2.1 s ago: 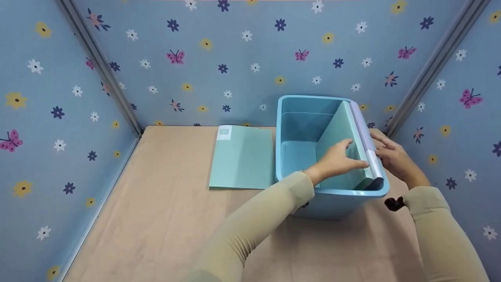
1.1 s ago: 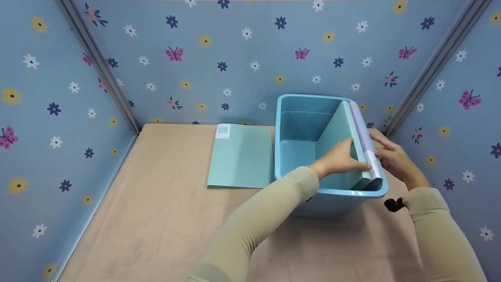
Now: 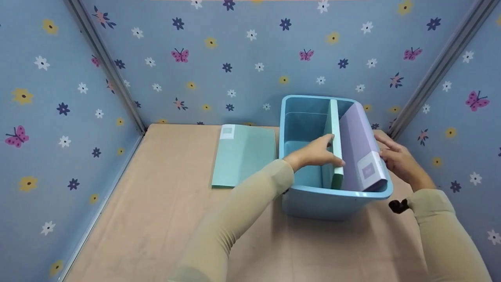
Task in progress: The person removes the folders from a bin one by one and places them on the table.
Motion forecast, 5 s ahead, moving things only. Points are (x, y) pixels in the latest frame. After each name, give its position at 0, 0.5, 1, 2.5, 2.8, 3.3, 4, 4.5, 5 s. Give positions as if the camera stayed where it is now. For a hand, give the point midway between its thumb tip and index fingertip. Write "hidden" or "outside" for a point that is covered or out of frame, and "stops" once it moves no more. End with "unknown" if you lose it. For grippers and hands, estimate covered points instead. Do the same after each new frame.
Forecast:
mint green folder: (333, 143) (326, 143) (317, 143) (316, 145) (317, 144) (317, 144) (318, 144) (318, 141) (312, 138)
left hand: (333, 144) (322, 144) (314, 141) (308, 135) (307, 134) (308, 133) (309, 134) (309, 131) (301, 124)

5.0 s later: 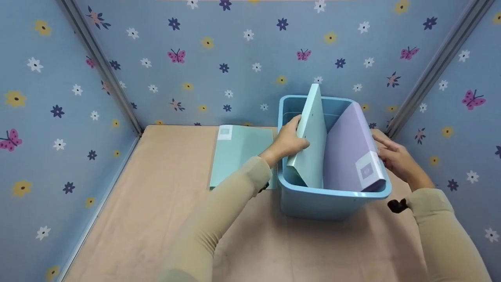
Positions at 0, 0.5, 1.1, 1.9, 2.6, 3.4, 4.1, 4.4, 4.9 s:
mint green folder: (311, 138) (309, 136) (307, 136) (304, 134) (296, 131) (284, 123) (270, 119) (262, 118) (250, 114)
left hand: (299, 124) (291, 121) (282, 120) (272, 120) (262, 118) (246, 113) (230, 111) (222, 109) (208, 108)

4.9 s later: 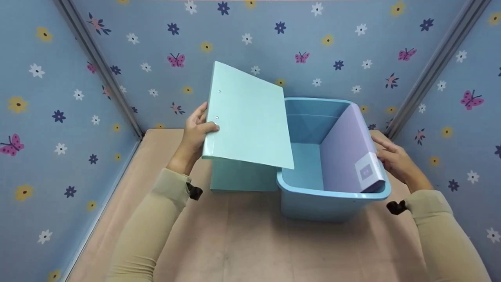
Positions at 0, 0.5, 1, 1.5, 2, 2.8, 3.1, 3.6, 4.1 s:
mint green folder: (249, 117) (237, 116) (226, 119) (215, 123) (206, 131) (190, 141) (185, 144) (178, 145) (175, 144)
left hand: (207, 111) (194, 111) (182, 113) (174, 118) (165, 125) (152, 133) (149, 137) (144, 139) (143, 137)

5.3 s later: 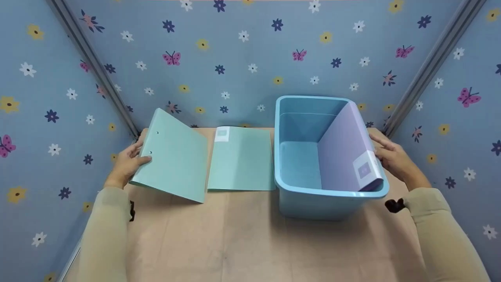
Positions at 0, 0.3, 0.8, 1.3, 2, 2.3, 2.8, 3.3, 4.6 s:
mint green folder: (173, 157) (173, 160) (172, 163) (172, 167) (174, 173) (174, 173) (174, 173) (175, 169) (176, 164)
left hand: (143, 144) (141, 150) (139, 161) (139, 170) (139, 181) (140, 184) (149, 195) (149, 191) (151, 174)

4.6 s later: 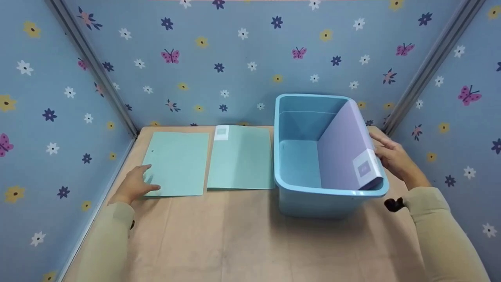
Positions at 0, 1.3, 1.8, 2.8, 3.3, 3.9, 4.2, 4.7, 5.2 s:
left hand: (150, 173) (171, 156) (178, 153) (201, 144) (215, 142) (231, 139) (240, 138) (257, 135) (272, 131)

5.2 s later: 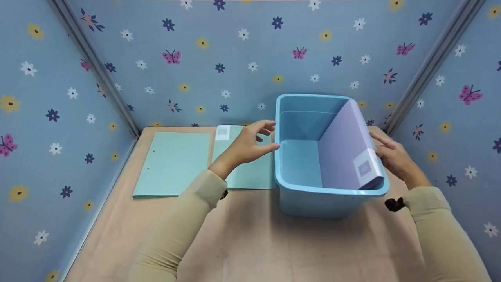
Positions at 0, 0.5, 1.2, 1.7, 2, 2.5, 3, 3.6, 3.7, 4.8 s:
left hand: (272, 131) (287, 133) (320, 145) (340, 152) (351, 156) (362, 156) (368, 156) (372, 155) (373, 154) (351, 151)

